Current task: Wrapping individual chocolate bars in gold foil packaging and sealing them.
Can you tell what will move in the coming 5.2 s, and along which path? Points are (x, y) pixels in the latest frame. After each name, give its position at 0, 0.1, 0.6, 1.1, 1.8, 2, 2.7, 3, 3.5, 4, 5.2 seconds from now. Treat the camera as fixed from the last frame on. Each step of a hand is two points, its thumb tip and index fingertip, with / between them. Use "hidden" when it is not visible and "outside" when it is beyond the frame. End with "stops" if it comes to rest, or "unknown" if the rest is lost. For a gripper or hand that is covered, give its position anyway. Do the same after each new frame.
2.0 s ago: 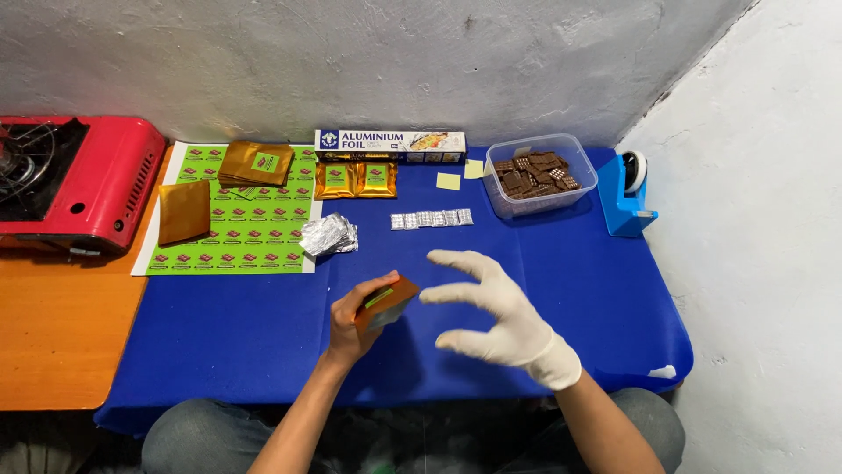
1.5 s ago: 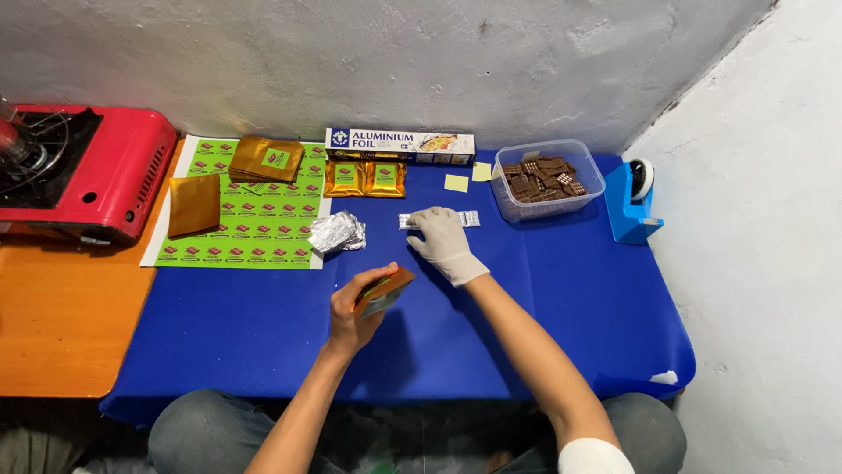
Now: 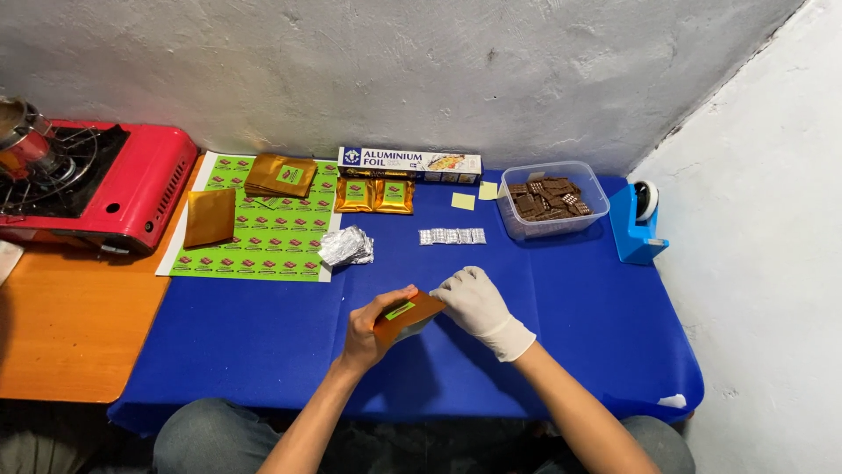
gold pouch with green label: (408, 316) (407, 316) (410, 320) (412, 323) (413, 327) (413, 332) (416, 330) (417, 334) (419, 335) (417, 342) (420, 346)
small foil-wrapped chocolate: hidden (439, 286) (428, 335) (425, 332) hidden hidden hidden hidden hidden hidden hidden
left hand: (419, 319)/(412, 296) (418, 319)/(412, 295) (418, 324)/(410, 293) (422, 330)/(417, 297) (429, 335)/(424, 301) (428, 336)/(430, 305) (425, 332)/(429, 308) (434, 344)/(429, 309) (432, 341)/(430, 311) (435, 348)/(430, 314) (435, 341)/(436, 325)
right hand: (443, 306)/(440, 297) (448, 282)/(445, 281) (443, 330)/(439, 323) (442, 322)/(432, 322) (432, 325)/(437, 327) (433, 323)/(439, 329) (436, 350)/(431, 337) (422, 379)/(431, 342) (423, 373)/(437, 337) (419, 378)/(440, 353) (417, 361)/(429, 329)

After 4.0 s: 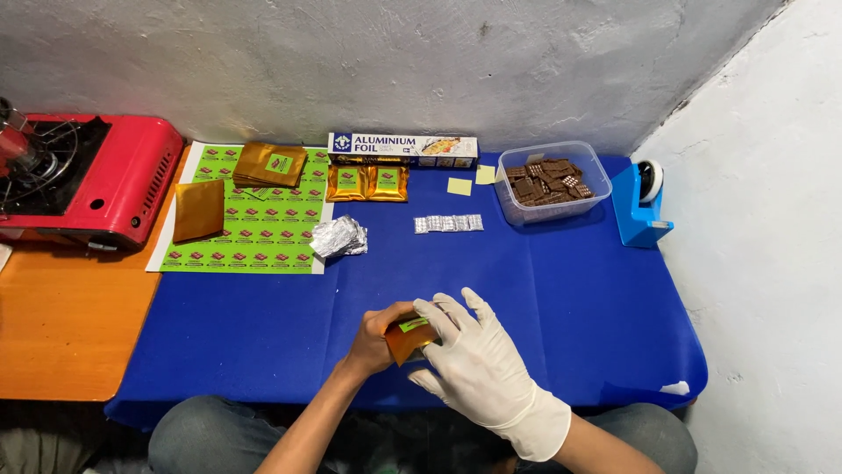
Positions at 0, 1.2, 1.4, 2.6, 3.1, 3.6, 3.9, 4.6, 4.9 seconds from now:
gold pouch with green label: (409, 337) (413, 340) (413, 342) (415, 329) (403, 301) (399, 299) (401, 283) (411, 312) (421, 320)
left hand: (430, 342)/(423, 307) (429, 334)/(430, 317) (430, 334)/(431, 319) (428, 327)/(421, 319) (417, 314)/(405, 322) (431, 302)/(406, 324) (415, 306)/(406, 320) (415, 309)/(408, 297) (420, 314)/(414, 307)
right hand: (412, 374)/(432, 349) (410, 356)/(421, 323) (418, 350)/(421, 320) (429, 334)/(427, 306) (416, 314)/(419, 305) (426, 315)/(429, 308) (423, 309)/(429, 307) (421, 306)/(421, 296) (426, 308)/(422, 302)

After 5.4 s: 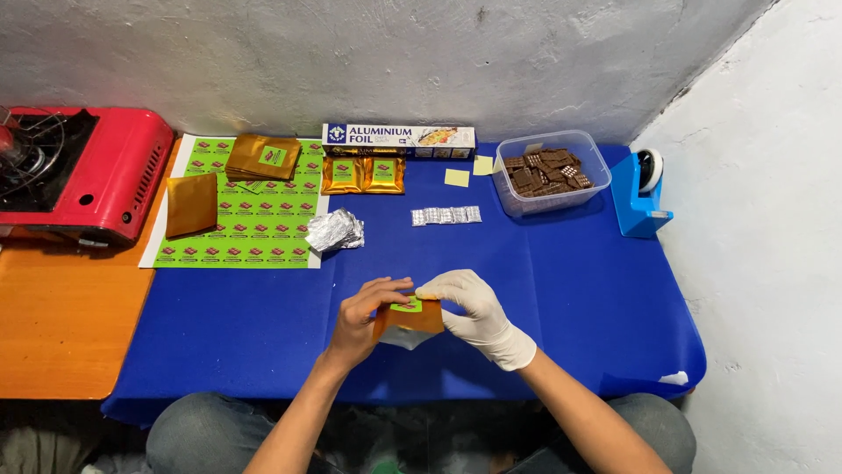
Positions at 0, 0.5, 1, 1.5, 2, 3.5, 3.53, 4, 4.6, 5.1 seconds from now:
small foil-wrapped chocolate: (418, 217) (418, 217) (418, 217) (418, 217) (418, 217) (428, 253) (429, 253) (442, 316) hidden hidden
right hand: (417, 306)/(417, 296) (419, 307)/(418, 298) (430, 296)/(425, 292) (428, 312)/(437, 290) (419, 324)/(416, 319) (432, 253)/(434, 249) (433, 254)/(434, 250) (460, 310)/(456, 310) (441, 316)/(437, 315) (416, 370)/(422, 326)

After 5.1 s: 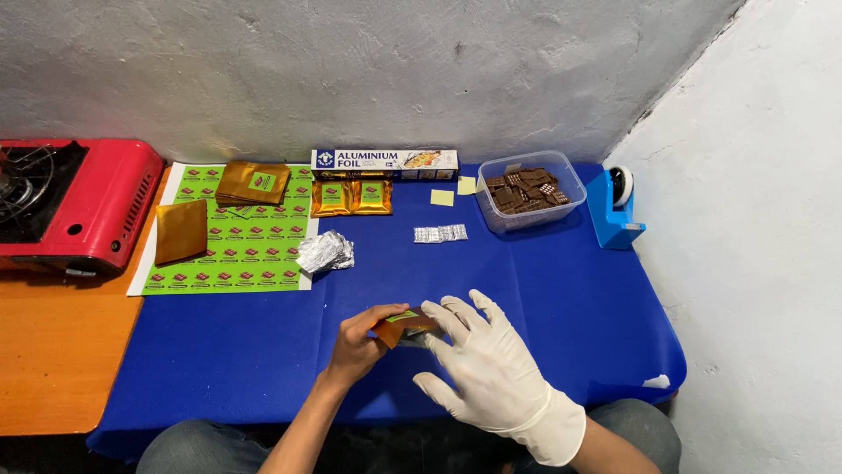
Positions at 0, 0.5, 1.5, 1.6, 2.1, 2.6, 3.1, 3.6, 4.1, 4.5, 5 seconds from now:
gold pouch with green label: (404, 327) (401, 334) (405, 334) (407, 329) (404, 308) (402, 292) (398, 296) (401, 295) (388, 286) (393, 291) (397, 288)
left hand: (400, 329)/(404, 310) (407, 333)/(407, 314) (407, 334)/(413, 316) (406, 330)/(411, 315) (408, 320)/(402, 313) (402, 306)/(402, 311) (406, 309)/(399, 308) (410, 312)/(397, 293) (396, 302)/(373, 282) (398, 302)/(386, 286) (408, 308)/(403, 298)
right hand: (415, 378)/(419, 335) (400, 386)/(422, 340) (400, 369)/(421, 335) (405, 369)/(425, 333) (404, 323)/(406, 305) (403, 306)/(406, 312) (403, 312)/(407, 316) (408, 307)/(411, 311) (391, 326)/(395, 320) (396, 314)/(398, 307) (405, 307)/(407, 302)

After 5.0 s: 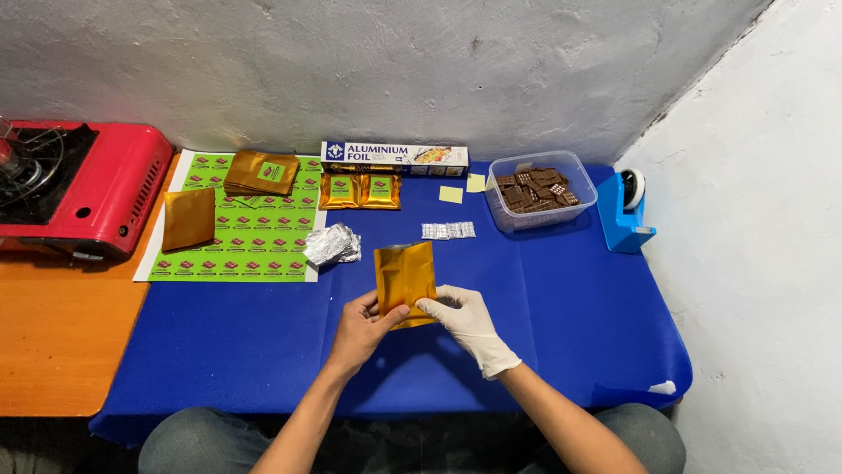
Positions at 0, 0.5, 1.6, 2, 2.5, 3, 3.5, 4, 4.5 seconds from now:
gold pouch with green label: (405, 284) (406, 284) (409, 304) (404, 311) (401, 316) (404, 319) (407, 316) stops
left hand: (416, 304)/(410, 294) (416, 310)/(408, 298) (409, 313)/(407, 305) (398, 310)/(403, 299) (395, 312)/(400, 303) (398, 315)/(401, 305) stops
right hand: (413, 303)/(415, 298) (409, 302)/(413, 298) (411, 313)/(415, 307) (415, 320)/(413, 294) (424, 245)/(423, 227) (421, 231)/(421, 229) (430, 244)/(429, 242) stops

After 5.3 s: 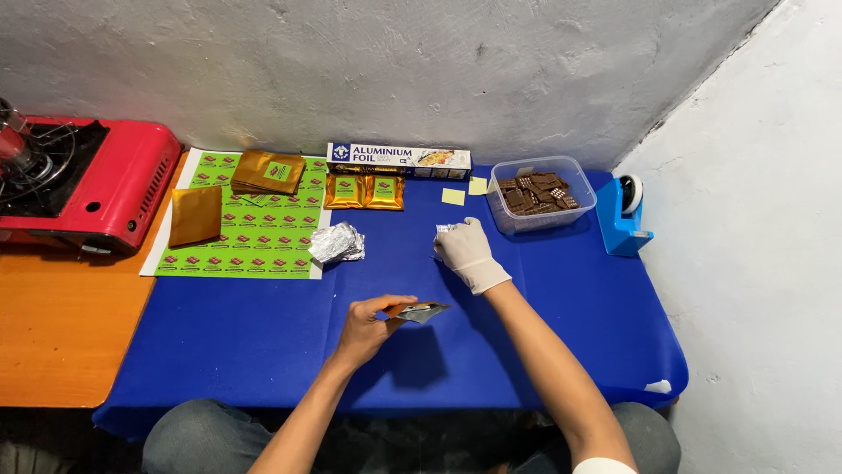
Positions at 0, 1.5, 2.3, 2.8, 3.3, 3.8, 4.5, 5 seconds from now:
small foil-wrapped chocolate: (438, 253) hidden (431, 328) hidden hidden hidden hidden hidden
right hand: (438, 247)/(440, 244) (420, 322)/(416, 313) (427, 339)/(431, 332) (424, 351)/(441, 328) (422, 364)/(447, 334) (423, 355)/(446, 325) (431, 348)/(444, 316) (466, 260)/(467, 251)

